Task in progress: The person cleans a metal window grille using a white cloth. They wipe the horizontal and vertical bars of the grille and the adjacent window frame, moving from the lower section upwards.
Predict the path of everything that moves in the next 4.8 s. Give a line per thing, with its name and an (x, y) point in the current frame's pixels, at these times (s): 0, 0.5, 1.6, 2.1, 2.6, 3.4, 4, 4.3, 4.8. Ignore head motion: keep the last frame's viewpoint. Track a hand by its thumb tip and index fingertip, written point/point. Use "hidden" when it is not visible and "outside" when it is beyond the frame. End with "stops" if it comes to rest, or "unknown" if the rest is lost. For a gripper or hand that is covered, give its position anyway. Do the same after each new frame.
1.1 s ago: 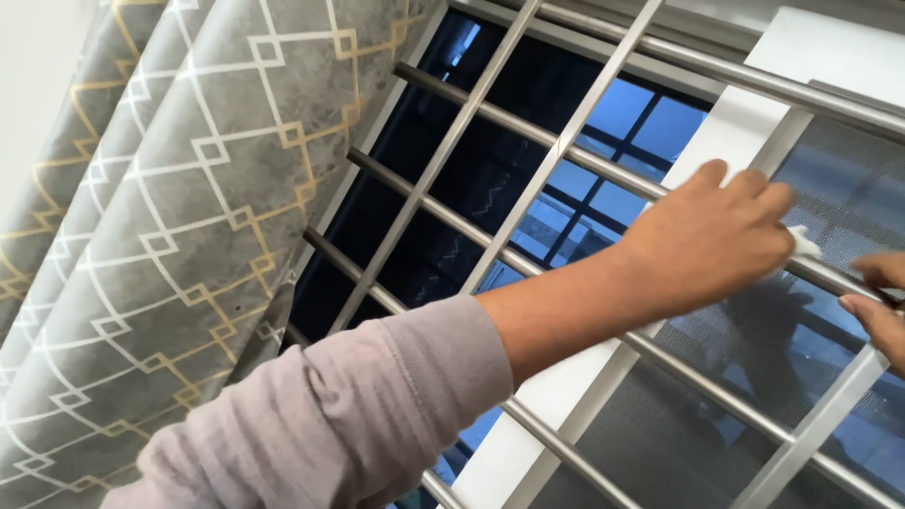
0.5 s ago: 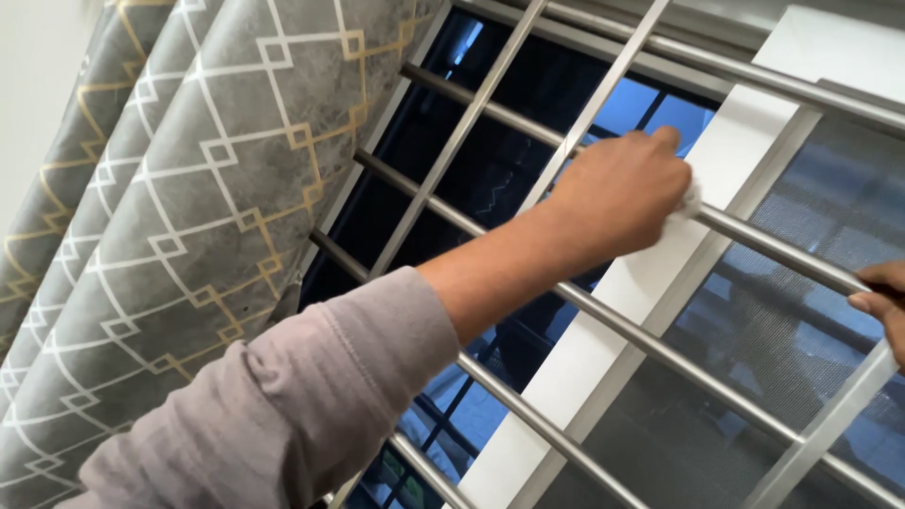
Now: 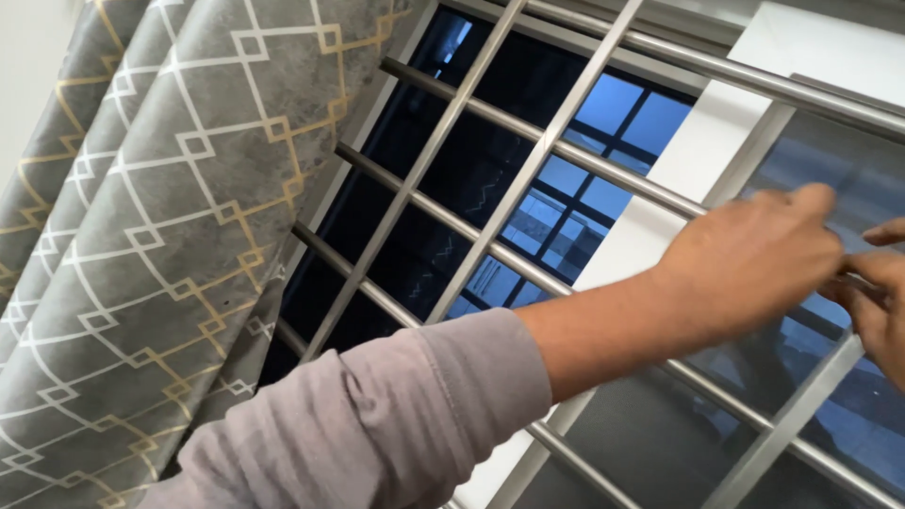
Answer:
white cloth: (746, 230) (832, 271) (814, 225) (757, 227) (700, 194) (674, 181) (638, 149) (672, 178) (616, 151)
left hand: (798, 266)/(784, 245) (785, 266)/(798, 246) (779, 266)/(768, 246) (695, 224)/(745, 212) (668, 197)/(677, 186) (656, 192)/(665, 174) (615, 151)/(610, 135) (641, 187)/(654, 164) (586, 168)/(604, 145)

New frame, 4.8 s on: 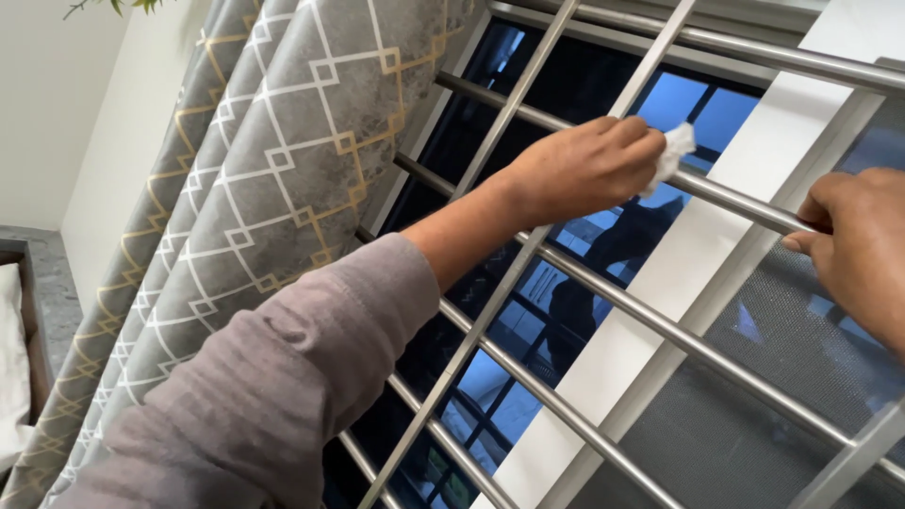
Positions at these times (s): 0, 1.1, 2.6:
white cloth: (672, 153) outside outside
left hand: (639, 171)/(659, 147) (903, 264)/outside (898, 462)/outside
right hand: (787, 242)/(806, 236) (897, 283)/outside outside

